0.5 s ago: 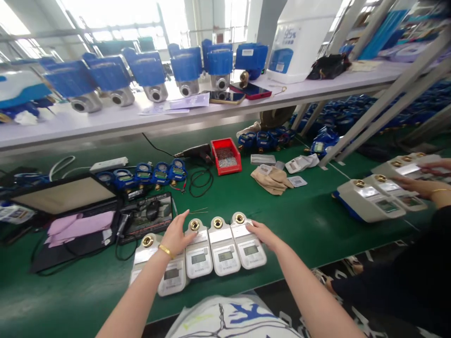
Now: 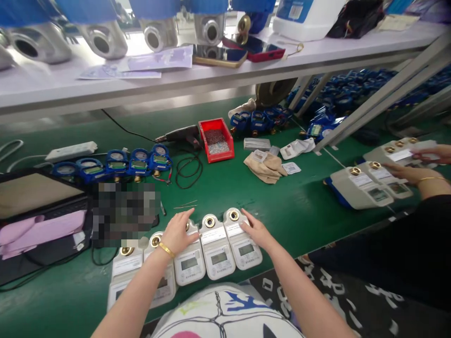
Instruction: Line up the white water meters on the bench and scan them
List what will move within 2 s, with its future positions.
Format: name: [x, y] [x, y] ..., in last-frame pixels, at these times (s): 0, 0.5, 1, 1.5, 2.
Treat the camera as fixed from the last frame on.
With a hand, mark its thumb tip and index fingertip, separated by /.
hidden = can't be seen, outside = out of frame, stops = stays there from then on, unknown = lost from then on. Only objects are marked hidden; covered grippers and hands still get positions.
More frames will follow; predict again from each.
white water meter: [124, 276] [124, 276] [124, 276] [124, 276] [122, 287]
white water meter: [188, 256] [191, 255] [191, 259] [190, 269] [191, 269]
white water meter: [216, 249] [217, 248] [219, 252] [220, 253] [218, 258]
left hand: [196, 234]/[194, 211] [191, 237]/[189, 210] [192, 238]/[188, 213] [192, 252]/[185, 215] [140, 265]/[141, 234]
right hand: [240, 224]/[241, 210] [215, 230]/[214, 210] [204, 228]/[203, 220] [206, 226]/[204, 220] [208, 232]/[205, 219]

